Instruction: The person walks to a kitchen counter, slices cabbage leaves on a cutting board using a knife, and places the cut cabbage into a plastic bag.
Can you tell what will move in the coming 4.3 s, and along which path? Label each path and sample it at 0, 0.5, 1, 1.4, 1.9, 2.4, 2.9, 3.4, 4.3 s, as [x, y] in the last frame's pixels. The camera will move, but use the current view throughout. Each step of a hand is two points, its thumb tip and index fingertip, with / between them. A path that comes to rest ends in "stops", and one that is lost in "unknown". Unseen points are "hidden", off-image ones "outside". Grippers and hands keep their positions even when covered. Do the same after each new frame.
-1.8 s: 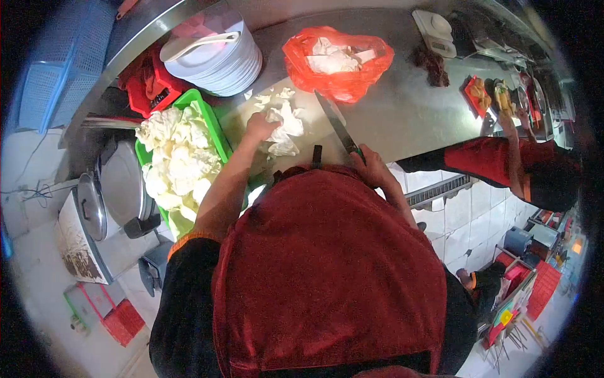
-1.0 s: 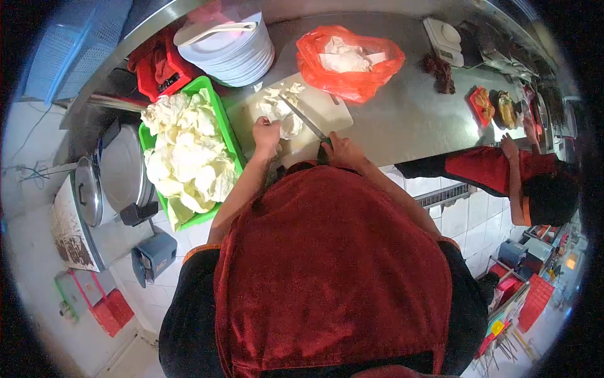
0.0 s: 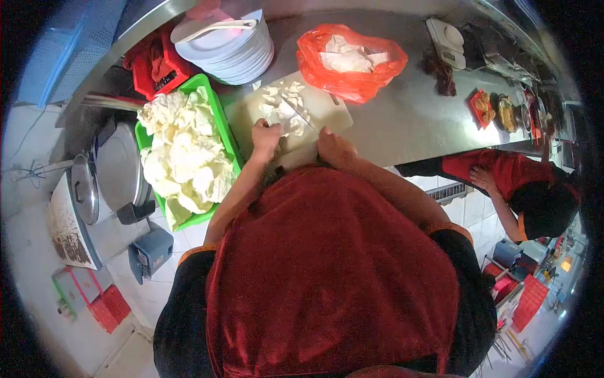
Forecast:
kitchen knife with green handle: [303, 117] [307, 118] [316, 127] [311, 121] [307, 123] [333, 104] [337, 110] [334, 102] [307, 122]
pale cabbage leaf: [282, 114] [282, 82] [365, 60] [361, 55] hidden hidden hidden hidden hidden
pale cabbage leaf: hidden hidden hidden hidden [174, 104] [165, 140] [146, 135] [279, 101] [282, 124]
left hand: [277, 124]/[272, 129] [278, 82]/[276, 71] [352, 50]/[354, 44] [341, 58]/[347, 50] [196, 107]/[184, 96] [156, 138]/[152, 136] [125, 146]/[127, 142] [261, 109]/[261, 107] [293, 129]/[289, 130]
right hand: [323, 143]/[329, 137] [321, 140]/[327, 131] [331, 146]/[335, 135] [330, 145]/[330, 134] [330, 146]/[333, 133] [351, 134]/[354, 131] [352, 139]/[356, 135] [349, 136]/[352, 131] [325, 146]/[330, 134]

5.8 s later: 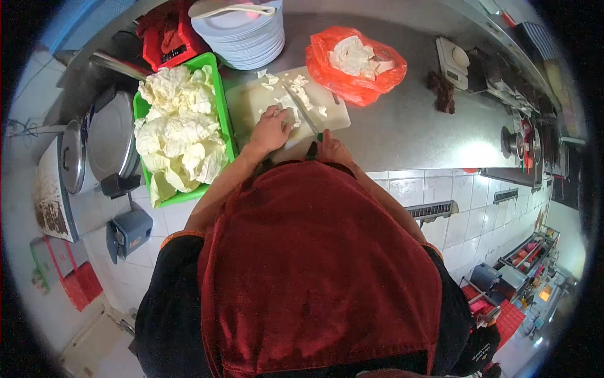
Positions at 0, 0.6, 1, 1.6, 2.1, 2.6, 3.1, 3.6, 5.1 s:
kitchen knife with green handle: [305, 114] [301, 105] [317, 106] [305, 124] [296, 122] [299, 116] hidden hidden [304, 114]
pale cabbage leaf: [287, 110] [289, 112] [289, 114] [280, 120] [282, 123] [278, 112] [324, 116] [328, 111] [359, 55]
left hand: [289, 126]/[286, 110] [287, 124]/[286, 112] [282, 120]/[276, 106] [285, 128]/[283, 130] [288, 131]/[287, 129] [289, 123]/[287, 111] [313, 96]/[319, 108] [308, 96]/[328, 102] [315, 92]/[308, 83]
right hand: [316, 145]/[324, 135] [315, 131]/[322, 125] [331, 138]/[337, 132] [327, 156]/[332, 149] [325, 151]/[327, 143] [318, 115]/[324, 107] [343, 99]/[334, 107] [354, 93]/[342, 101] [407, 57]/[413, 55]

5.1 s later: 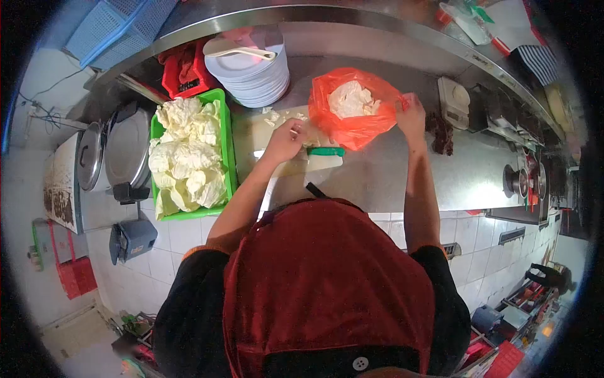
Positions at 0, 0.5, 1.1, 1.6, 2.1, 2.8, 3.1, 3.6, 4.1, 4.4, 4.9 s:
kitchen knife with green handle: [304, 152] [304, 152] [297, 155] [305, 141] [338, 139] [299, 148] [293, 163] stops
large pale cabbage leaf: hidden [175, 153] [167, 161] [117, 152] [256, 131] [280, 133] [274, 139] [272, 136] [272, 138] [274, 139] [269, 144]
left hand: [306, 135]/[302, 126] [204, 137]/[185, 129] [155, 153]/[149, 151] [100, 153]/[102, 154] [231, 127]/[237, 129] [259, 138]/[255, 137] [256, 145]/[255, 141] [254, 144]/[256, 137] [254, 147]/[256, 143] stops
right hand: [397, 100]/[403, 97] [345, 99]/[348, 89] [325, 167]/[326, 157] [317, 176]/[319, 171] [334, 170]/[330, 166] [317, 178]/[319, 167] [311, 187]/[312, 176] [304, 180]/[307, 170] [304, 183]/[307, 174] [306, 184]/[308, 177] [306, 189]/[308, 182]

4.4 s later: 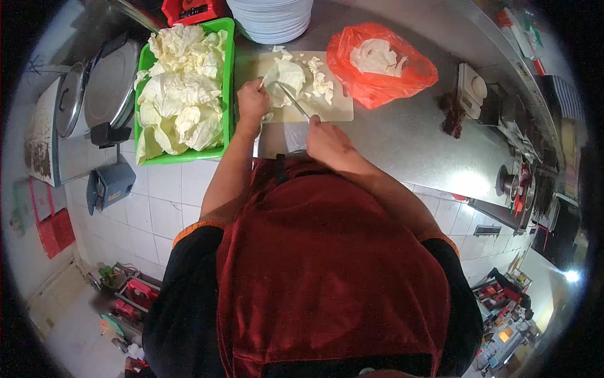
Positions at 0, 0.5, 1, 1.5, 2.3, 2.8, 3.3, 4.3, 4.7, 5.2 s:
kitchen knife with green handle: [297, 106] [294, 108] [329, 116] [325, 125] [320, 111] [313, 113] [322, 102] [328, 100] [313, 114] [306, 103]
large pale cabbage leaf: [284, 80] [278, 85] [284, 78] [288, 92] [293, 86] [293, 85] [295, 89] [287, 85] [285, 92] [283, 94]
left hand: [261, 86]/[263, 82] [260, 87]/[260, 83] [269, 91]/[261, 84] [294, 105]/[280, 92] [294, 106]/[290, 91] [291, 104]/[289, 95] [285, 104]/[283, 85] [286, 101]/[279, 86] [270, 80]/[257, 65] [278, 91]/[264, 79]
right hand: [318, 135]/[320, 127] [314, 140]/[316, 133] [346, 137]/[347, 128] [338, 149]/[341, 141] [335, 135]/[337, 130] [326, 139]/[331, 133] [338, 129]/[338, 119] [337, 124]/[342, 116] [321, 140]/[325, 128] [314, 135]/[317, 127]

